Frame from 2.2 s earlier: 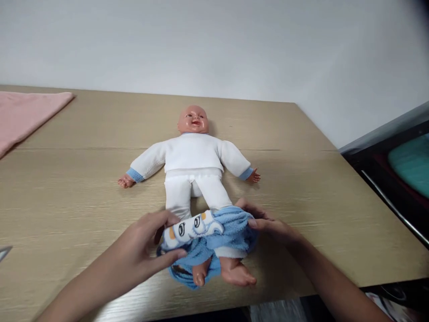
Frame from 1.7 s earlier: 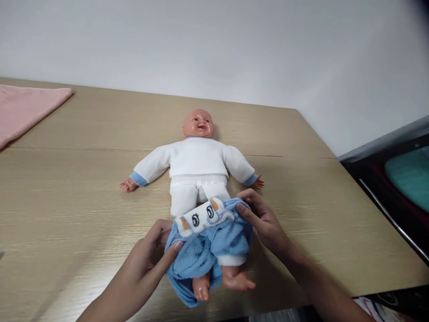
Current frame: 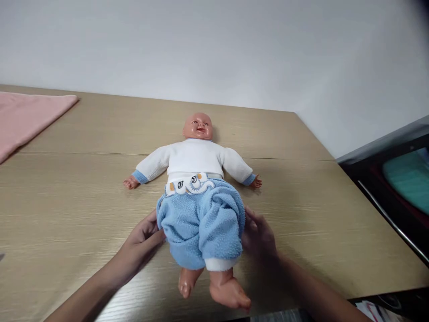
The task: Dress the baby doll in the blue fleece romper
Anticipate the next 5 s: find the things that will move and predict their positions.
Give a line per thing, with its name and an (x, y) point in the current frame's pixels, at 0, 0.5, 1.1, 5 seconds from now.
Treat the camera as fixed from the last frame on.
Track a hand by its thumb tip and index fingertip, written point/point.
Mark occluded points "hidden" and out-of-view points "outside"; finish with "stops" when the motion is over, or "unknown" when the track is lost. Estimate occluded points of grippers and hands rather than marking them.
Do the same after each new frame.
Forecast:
baby doll in white top: (196, 174) (195, 175) (194, 176) (201, 182)
blue fleece romper: (200, 218) (194, 220) (196, 208) (204, 205)
left hand: (170, 224)/(178, 209) (164, 212)/(161, 225) (167, 183)/(167, 182) (167, 175)/(177, 180)
right hand: (241, 206)/(226, 206) (222, 194)/(214, 189) (228, 176)/(224, 180) (234, 180)/(225, 180)

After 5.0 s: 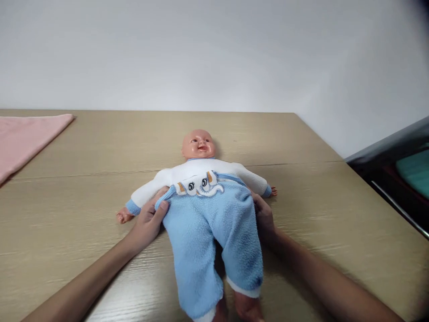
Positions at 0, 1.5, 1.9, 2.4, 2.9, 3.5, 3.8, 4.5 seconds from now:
baby doll in white top: (206, 199) (203, 192) (203, 192) (208, 188) (204, 188) (206, 190) (205, 191) (209, 190)
blue fleece romper: (212, 228) (208, 217) (203, 215) (196, 215) (188, 218) (187, 223) (196, 221) (208, 221)
left hand: (169, 199)/(180, 200) (165, 174)/(166, 180) (163, 175)/(163, 178) (162, 182)/(163, 181) (166, 192)/(167, 190) (152, 190)/(155, 185) (157, 169)/(161, 170) (163, 165)/(162, 168)
right hand: (242, 195)/(232, 195) (232, 171)/(232, 171) (222, 160)/(217, 158) (158, 174)/(148, 174) (156, 167)/(143, 165) (173, 180)/(172, 177) (169, 179)/(164, 180) (171, 166)/(170, 160)

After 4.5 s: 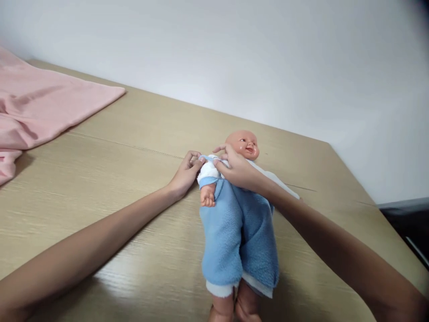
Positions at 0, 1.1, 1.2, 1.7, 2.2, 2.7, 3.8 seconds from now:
baby doll in white top: (238, 194) (239, 195) (239, 195) (240, 196) (241, 197) (241, 197) (230, 198)
right hand: (214, 161)/(213, 154) (220, 161)/(217, 156) (220, 164)/(216, 156) (226, 163)/(221, 156) (218, 161)/(218, 160) (229, 160)/(230, 158) (297, 212)/(301, 196)

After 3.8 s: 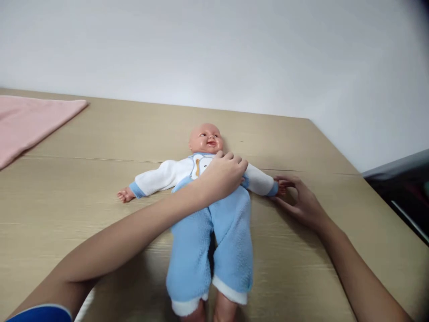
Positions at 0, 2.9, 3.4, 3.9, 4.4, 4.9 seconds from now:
blue fleece romper: (211, 221) (215, 222) (216, 224) (215, 225) (215, 223) (221, 225)
left hand: (243, 179)/(240, 172) (230, 159)/(236, 159) (227, 161)/(233, 161) (228, 162)/(229, 162) (197, 169)/(198, 169) (183, 193)/(181, 194)

